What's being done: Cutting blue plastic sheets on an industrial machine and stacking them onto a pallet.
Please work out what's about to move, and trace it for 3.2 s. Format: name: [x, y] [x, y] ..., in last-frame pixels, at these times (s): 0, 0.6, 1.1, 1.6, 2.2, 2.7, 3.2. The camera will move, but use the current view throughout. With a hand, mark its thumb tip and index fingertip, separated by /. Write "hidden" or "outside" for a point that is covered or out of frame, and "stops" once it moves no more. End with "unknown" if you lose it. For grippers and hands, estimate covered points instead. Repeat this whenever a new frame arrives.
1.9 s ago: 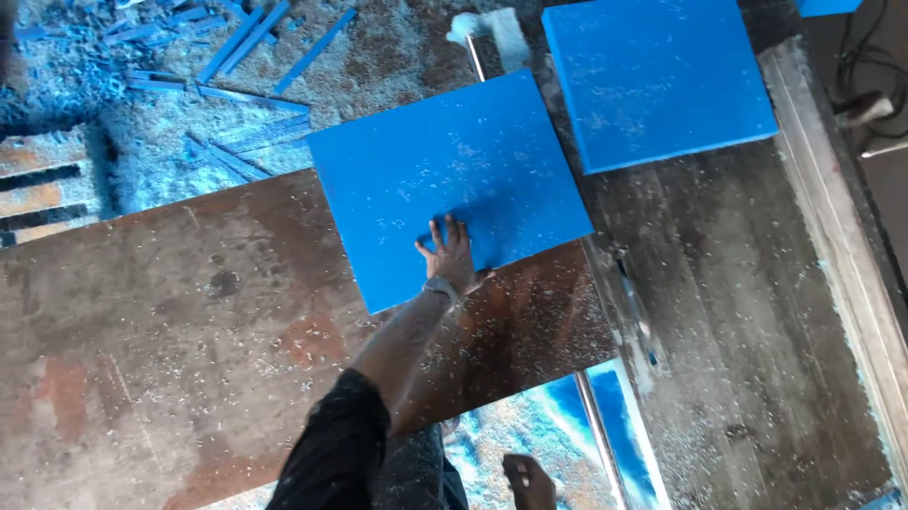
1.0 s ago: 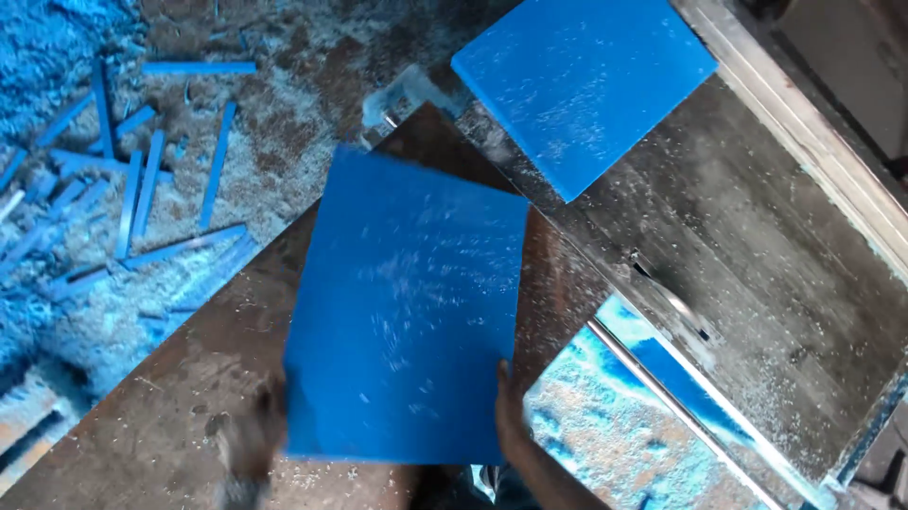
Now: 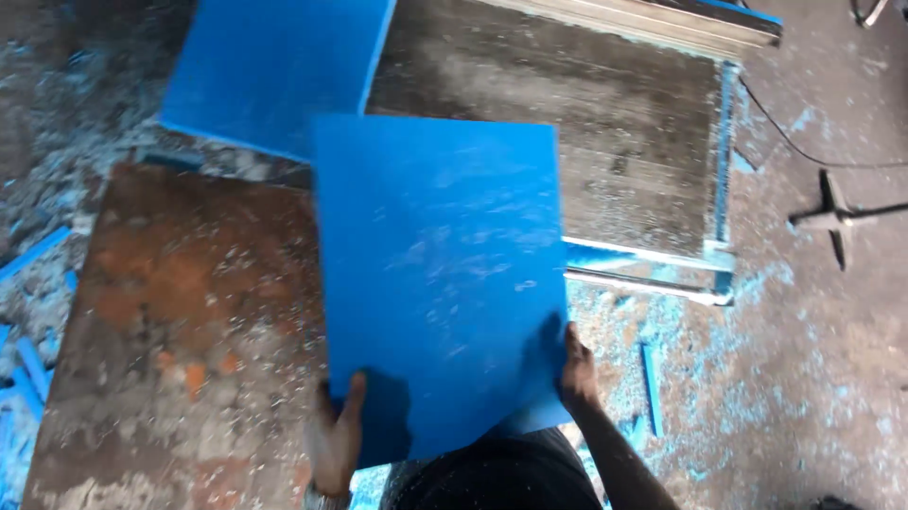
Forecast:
blue plastic sheet: [443, 283] [704, 269] [750, 142] [716, 98] [698, 127] stops
blue plastic sheet: [277, 68] [277, 68] [277, 68] [277, 68] [277, 68] [359, 79] [310, 90]
left hand: [352, 382]/[340, 384] [586, 301]/[576, 299] [601, 237]/[592, 263] [435, 362]/[439, 373] [370, 303]/[376, 302] [277, 155]/[271, 174] [263, 161]/[265, 165]
right hand: [575, 334]/[564, 342] [748, 367]/[725, 378] [736, 276]/[709, 267] [700, 210]/[678, 213] [564, 329]/[568, 336] [384, 384]/[387, 331] [395, 376]/[391, 322]

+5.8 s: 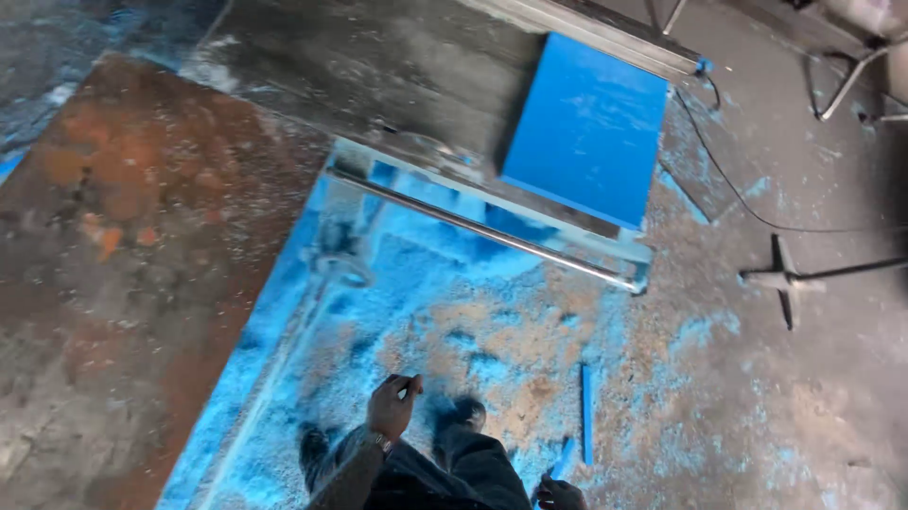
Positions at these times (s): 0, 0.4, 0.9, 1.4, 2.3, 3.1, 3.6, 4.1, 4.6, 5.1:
blue plastic sheet: [589, 130] [589, 130] [589, 130] [604, 99] [614, 112] [634, 116] [651, 110] [651, 93] [642, 84] [642, 77]
left hand: [416, 379]/[412, 385] [540, 335]/[534, 323] [597, 250]/[580, 244] [599, 217]/[583, 225] [622, 217]/[606, 244] [641, 232]/[635, 253] [640, 207]/[627, 228] [640, 177]/[617, 204] [642, 165]/[616, 197] [646, 160]/[615, 189]
right hand: [548, 476]/[545, 486] [636, 444]/[626, 453] [683, 272]/[681, 279] [664, 114]/[675, 94] [671, 106]/[670, 92] [642, 62]/[647, 57] [743, 101]/[750, 124] [708, 97]/[711, 122] [697, 83]/[699, 103] [697, 86]/[702, 91]

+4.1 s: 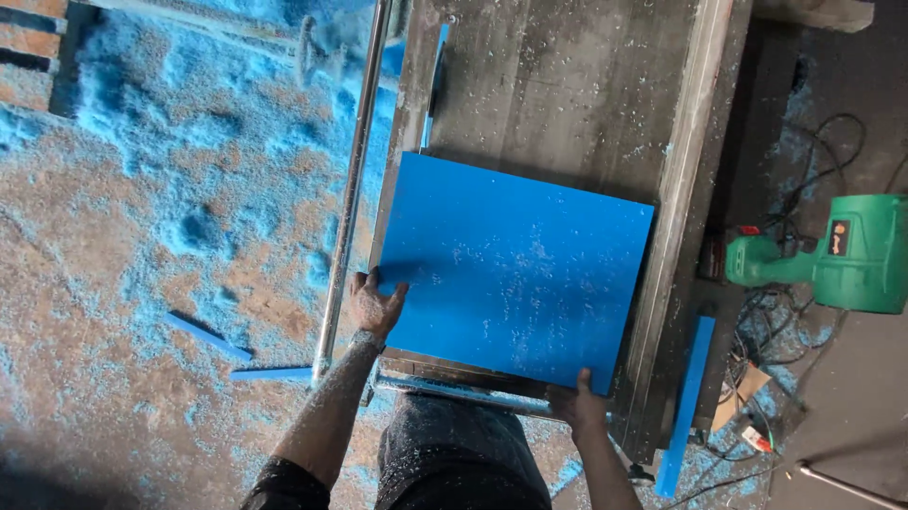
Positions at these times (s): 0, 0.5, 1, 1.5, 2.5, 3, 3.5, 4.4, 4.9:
blue plastic sheet: [514, 272] [520, 255] [520, 250] [506, 230] [509, 220] [509, 215] [519, 212] [516, 203] [515, 198]
left hand: [405, 284]/[372, 266] [417, 281]/[378, 262] [424, 286]/[384, 258] [505, 327]/[491, 263] [498, 329]/[495, 259] [501, 325]/[497, 255] [503, 319]/[502, 250] [500, 311]/[500, 241] [500, 311]/[500, 239]
right hand: [585, 369]/[562, 382] [601, 351]/[583, 362] [585, 348]/[589, 360] [530, 336]/[551, 281] [526, 329]/[553, 274] [531, 325]/[556, 269] [534, 320]/[560, 267] [531, 313]/[558, 259] [532, 310]/[558, 255]

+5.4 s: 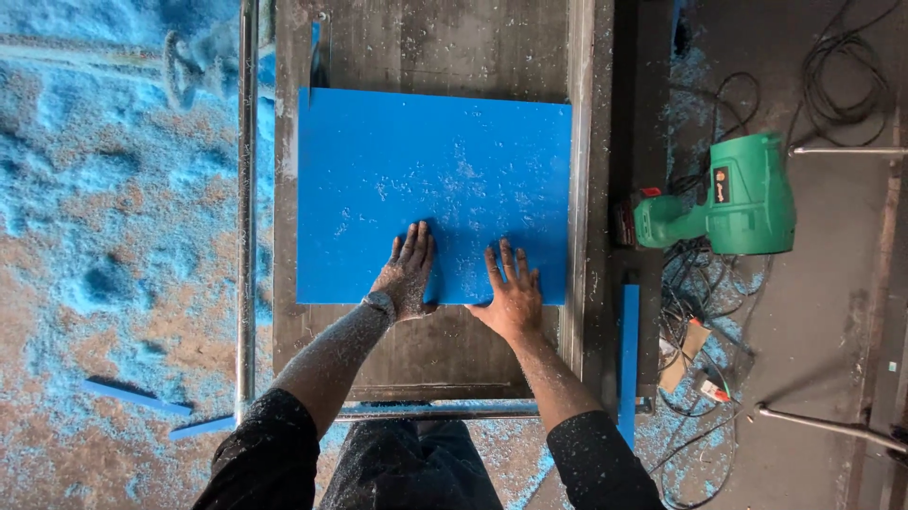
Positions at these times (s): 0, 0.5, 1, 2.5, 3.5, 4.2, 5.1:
blue plastic sheet: [433, 197] [433, 189] [426, 180] [449, 143] [446, 77] [440, 49] outside
left hand: [436, 310]/[428, 237] [434, 302]/[426, 227] [431, 295]/[423, 219] [442, 266]/[439, 191] [445, 208]/[442, 130] [437, 175]/[433, 93] [466, 43]/[463, 12]
right hand: [466, 306]/[488, 249] [466, 300]/[488, 241] [463, 292]/[484, 234] [475, 264]/[499, 205] [480, 206]/[502, 145] [471, 172]/[493, 109] [449, 169]/[464, 134]

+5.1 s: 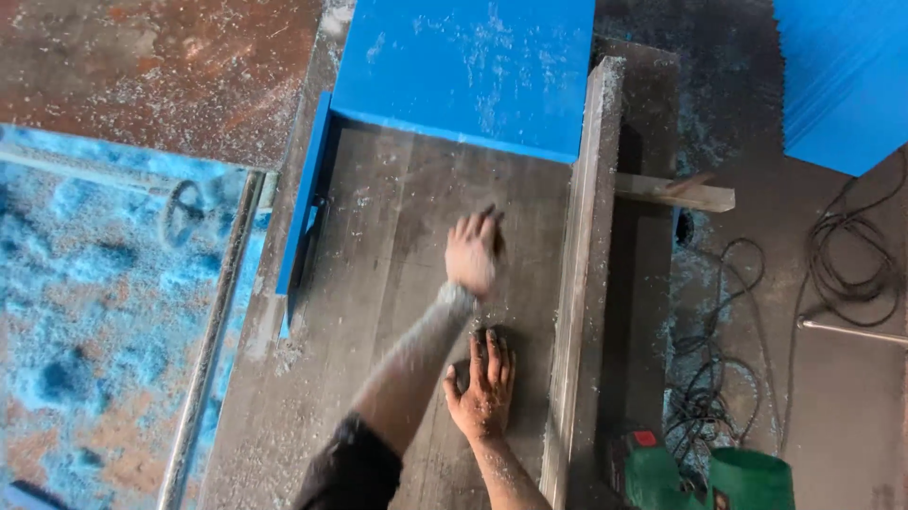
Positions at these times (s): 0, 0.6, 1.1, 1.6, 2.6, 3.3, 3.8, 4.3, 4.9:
blue plastic sheet: [465, 60] [465, 60] [465, 60] [465, 60] [465, 60] [465, 60] [465, 60] [465, 60] [501, 51]
thin blue plastic offcut strip: [304, 193] [304, 193] [304, 193] [304, 193] [304, 193] [237, 198] [110, 24] outside hidden
right hand: [452, 367]/[476, 335] [426, 393]/[452, 369] [289, 480]/[311, 472] outside [50, 222]/[84, 238] [118, 295]/[113, 302] [84, 246]/[104, 260] [105, 148]/[135, 164] [113, 87]/[203, 94]

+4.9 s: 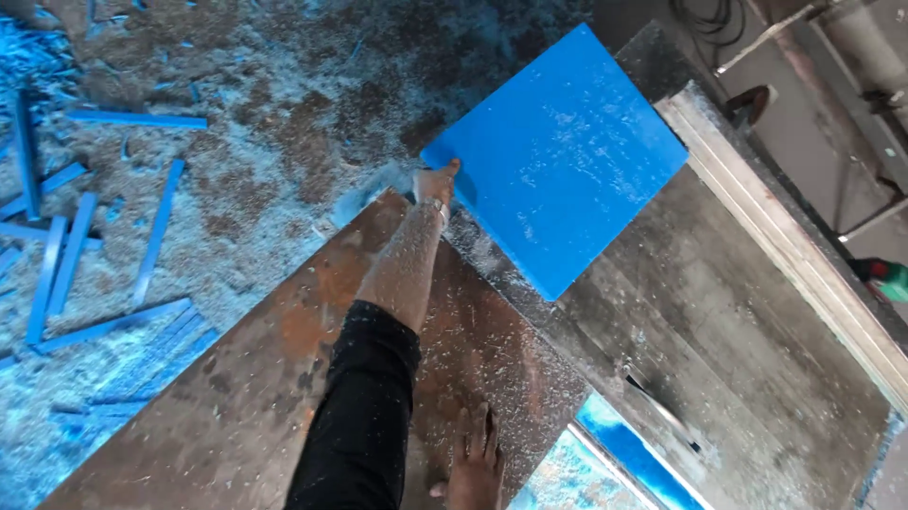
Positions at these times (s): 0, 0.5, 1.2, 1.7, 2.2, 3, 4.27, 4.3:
blue plastic sheet: [556, 159] [489, 292] outside outside outside outside outside outside
left hand: [458, 159]/[447, 172] [411, 378]/[396, 363] outside outside outside outside outside outside
right hand: [427, 489]/[463, 415] outside/[482, 490] outside outside outside outside outside outside

